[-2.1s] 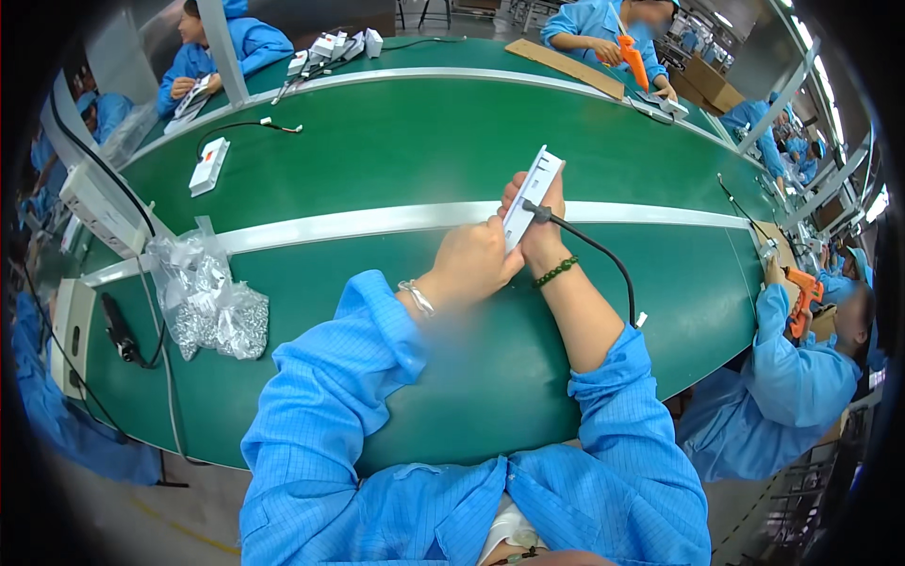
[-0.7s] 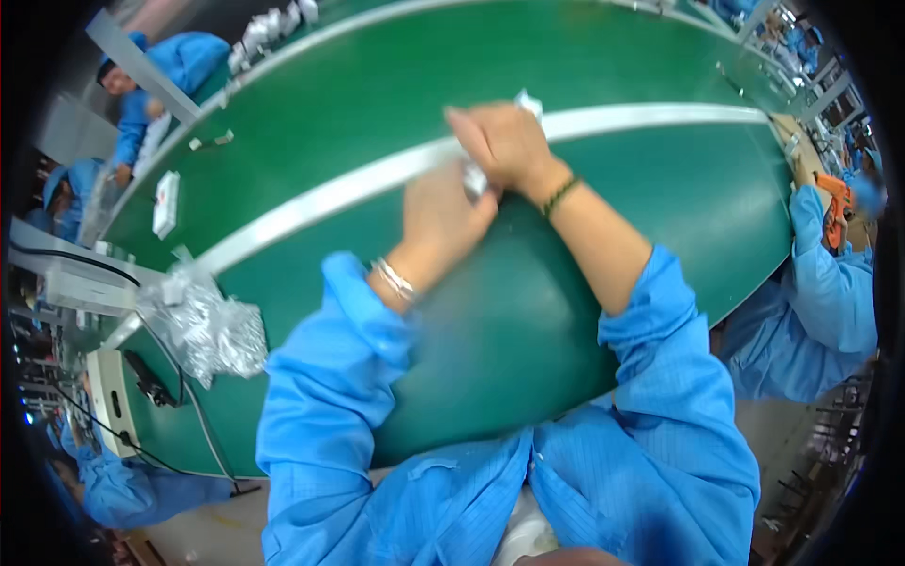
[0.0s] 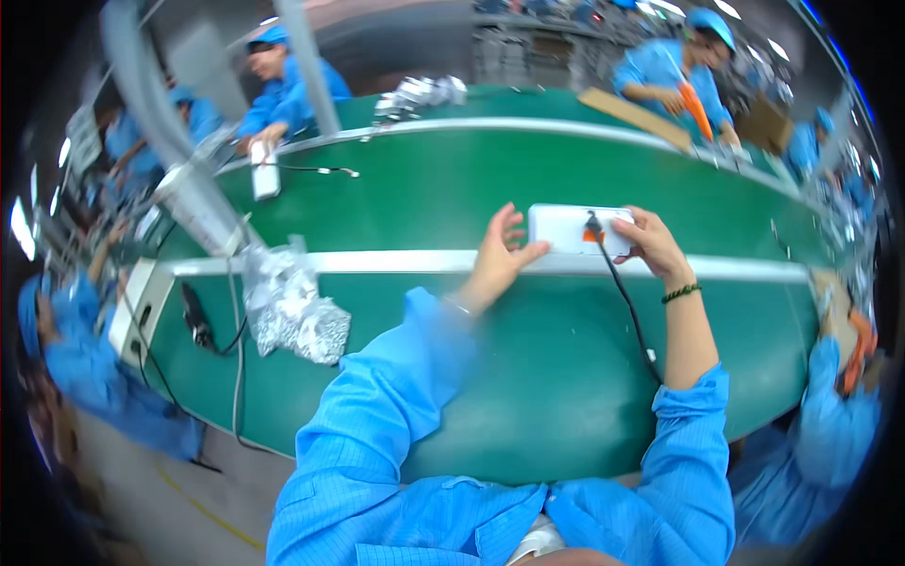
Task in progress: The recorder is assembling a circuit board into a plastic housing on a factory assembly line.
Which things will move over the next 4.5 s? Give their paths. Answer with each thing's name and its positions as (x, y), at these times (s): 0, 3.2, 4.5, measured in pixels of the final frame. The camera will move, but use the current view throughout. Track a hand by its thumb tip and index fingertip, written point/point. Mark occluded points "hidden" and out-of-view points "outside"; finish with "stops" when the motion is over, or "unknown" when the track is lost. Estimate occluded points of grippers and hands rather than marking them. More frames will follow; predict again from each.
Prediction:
white plastic housing with black cable: (581, 229) (525, 141) (525, 141)
right hand: (616, 216)/(607, 213) outside (549, 230)/(557, 217)

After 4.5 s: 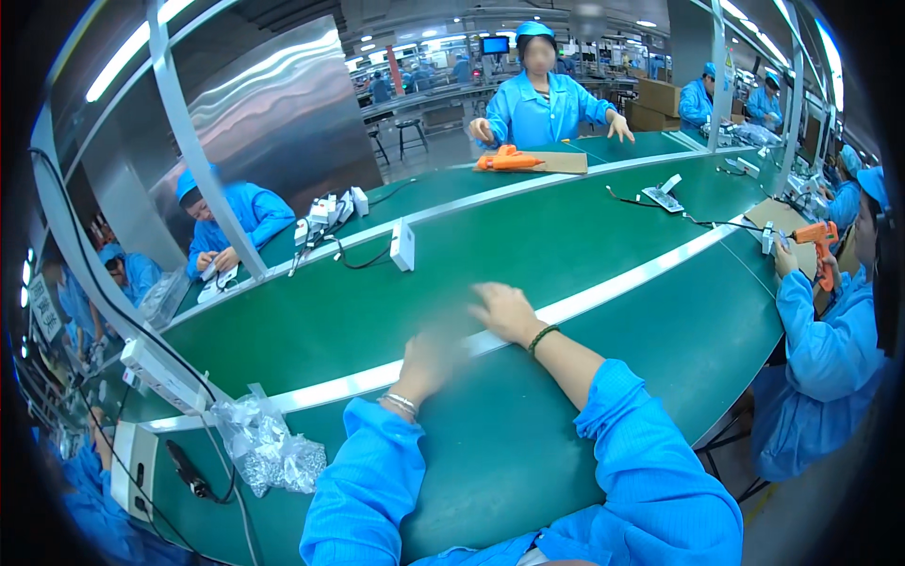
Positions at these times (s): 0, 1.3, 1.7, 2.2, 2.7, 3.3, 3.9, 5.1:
right hand: (475, 308)/(479, 292) (460, 324)/(457, 321) (462, 326)/(459, 322) (465, 326)/(461, 323) (463, 328)/(459, 326) (468, 330)/(463, 327) (479, 323)/(472, 320) (488, 308)/(478, 309)

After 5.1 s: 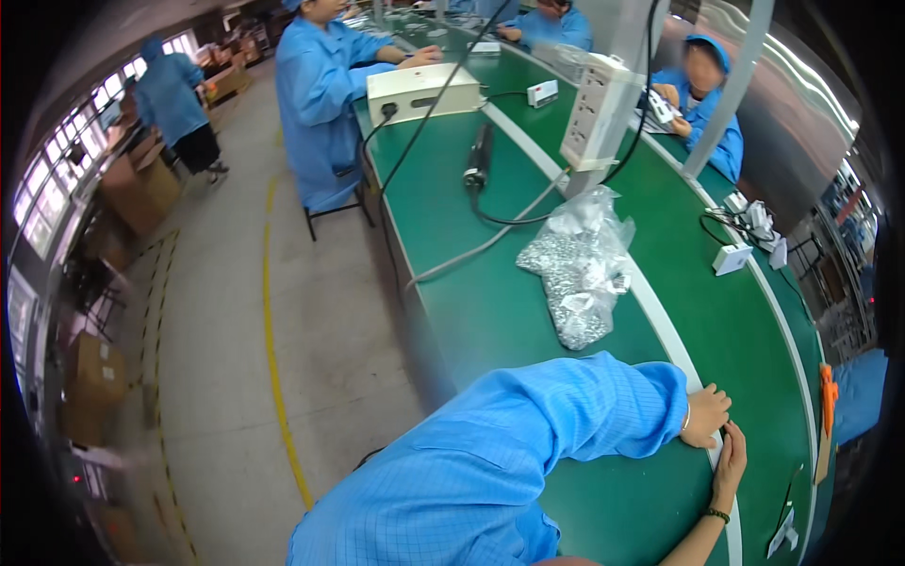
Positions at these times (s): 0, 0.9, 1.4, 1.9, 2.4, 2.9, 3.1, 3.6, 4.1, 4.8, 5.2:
white plastic housing with black cable: (782, 533) (782, 533) (782, 533) (773, 503) (732, 401) (674, 463) (670, 444) (709, 414) (746, 360) (739, 389) (744, 408)
left hand: (707, 442)/(708, 418) (695, 430)/(708, 413) (691, 430)/(704, 407) (695, 432)/(702, 403) (712, 392)/(707, 385) (739, 401)/(723, 382) (735, 449)/(729, 410) (754, 418)/(751, 377) (794, 389)/(805, 349) (801, 451)/(821, 390) (786, 450)/(809, 395)
right hand: (728, 437)/(725, 426) (715, 421)/(717, 409) (761, 483)/(777, 477) (775, 465)/(780, 471) unknown

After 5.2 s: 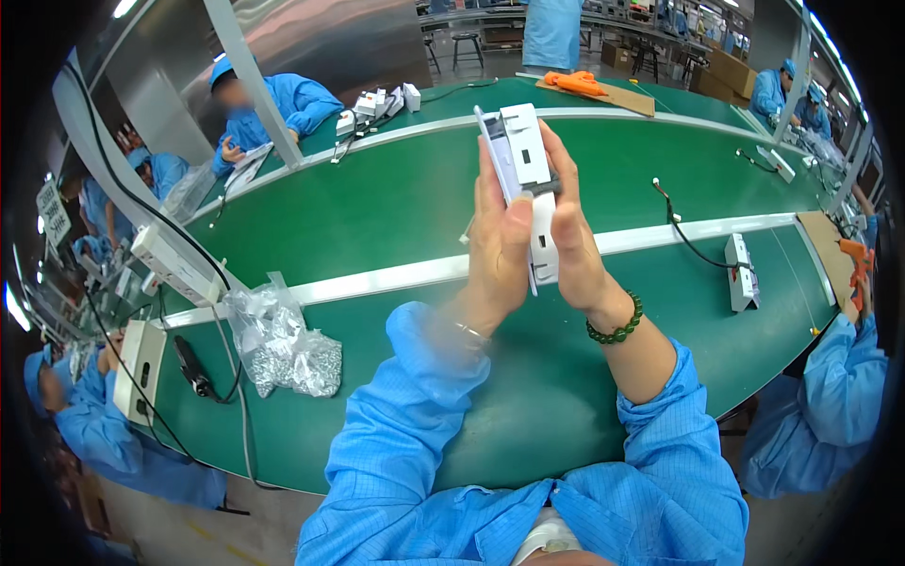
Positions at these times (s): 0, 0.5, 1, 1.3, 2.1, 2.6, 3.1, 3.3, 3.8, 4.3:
white plastic housing with black cable: (522, 195) (550, 217) (618, 268) (611, 229) (618, 229) (624, 221) (610, 211) (606, 225) (585, 228) (626, 226)
left hand: (519, 206)/(489, 145) (582, 257)/(552, 181) (616, 322)/(597, 229) (591, 293)/(581, 235) (590, 282)/(584, 228) (586, 274)/(581, 223) (589, 268)/(580, 220) (584, 274)/(577, 221) (573, 260)/(558, 217) (575, 265)/(574, 204)
right hand: (554, 206)/(538, 130) (630, 193)/(589, 138) (638, 164)/(592, 204) (651, 151)/(610, 169) (679, 150)/(627, 176) (706, 158)/(651, 167) (696, 140)/(647, 142) (640, 228)/(614, 185) (612, 172)/(577, 192) (743, 194)/(656, 183)

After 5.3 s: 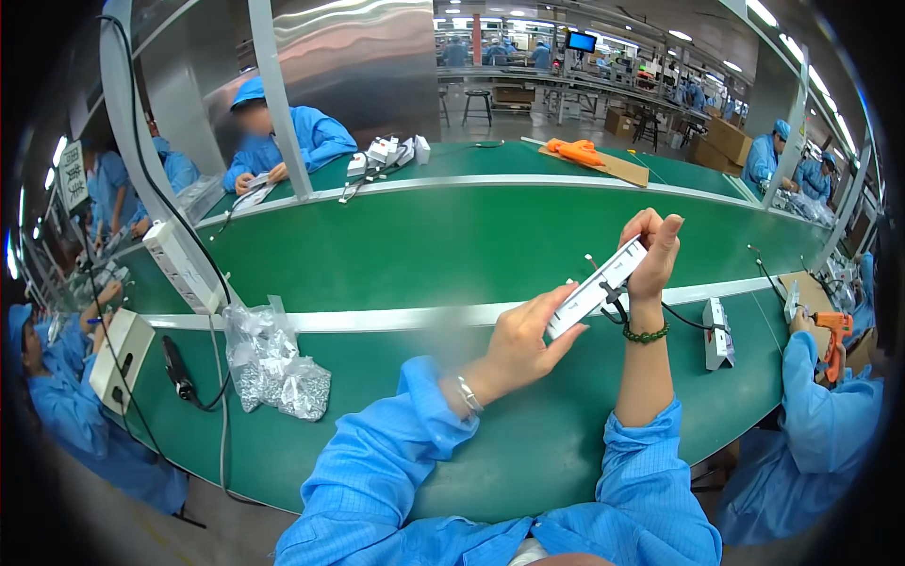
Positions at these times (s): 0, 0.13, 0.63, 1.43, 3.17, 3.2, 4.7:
white plastic housing with black cable: (595, 289) (585, 288) (409, 237) (329, 254) stops
white plastic housing with black cable: (717, 334) (717, 334) (717, 334) (717, 334) (695, 327) (696, 310) (526, 356)
left hand: (578, 327)/(572, 283) (574, 327)/(565, 286) (417, 241)/(387, 231) (508, 286)/(502, 281) (499, 288)/(495, 279) (500, 289)/(497, 281) (554, 332)/(572, 359)
right hand: (682, 222)/(631, 242) (659, 217)/(620, 247) (516, 263)/(528, 257) (487, 312)/(486, 296) (680, 304)/(689, 310) (682, 291)/(689, 296) (563, 323)/(546, 285)

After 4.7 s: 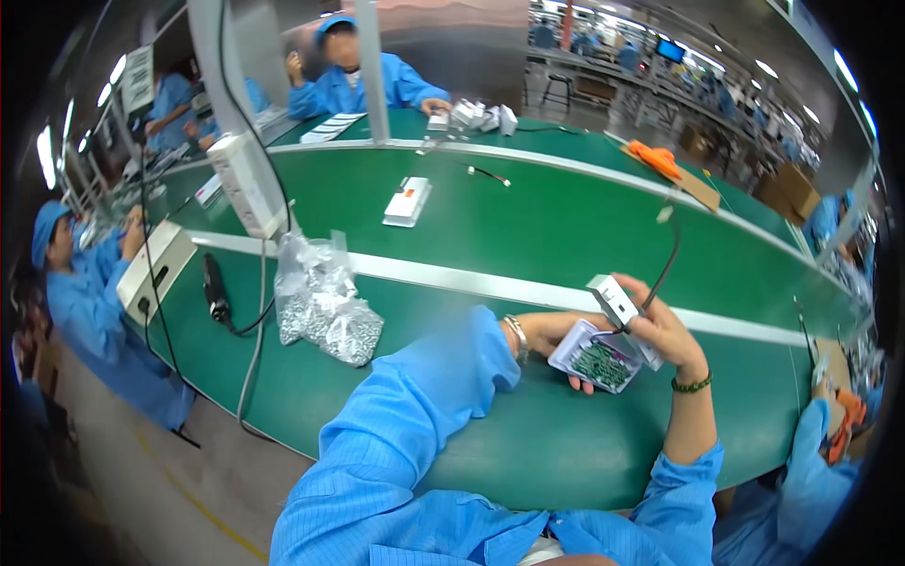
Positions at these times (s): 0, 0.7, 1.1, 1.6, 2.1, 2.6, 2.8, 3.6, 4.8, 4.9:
white plastic housing with black cable: (611, 340) (612, 250) (640, 245) (637, 248) (634, 251) (622, 249) (644, 309) (683, 298) (698, 286) (692, 279)
left hand: (615, 326)/(624, 356) (557, 204)/(569, 188) (585, 227)/(593, 203) (587, 234)/(597, 210) (604, 258)/(599, 214) (643, 330)/(635, 223) (635, 378)/(654, 263) (624, 350)/(632, 306) (611, 308)/(604, 281) (610, 305)/(601, 274)
right hand: (629, 318)/(618, 277) (619, 257)/(620, 220) (615, 228)/(624, 192) (614, 228)/(621, 191) (620, 250)/(613, 199) (681, 257)/(663, 199) (725, 238)/(663, 245) (710, 239)/(671, 250) (699, 221)/(669, 211) (697, 224)/(651, 222)

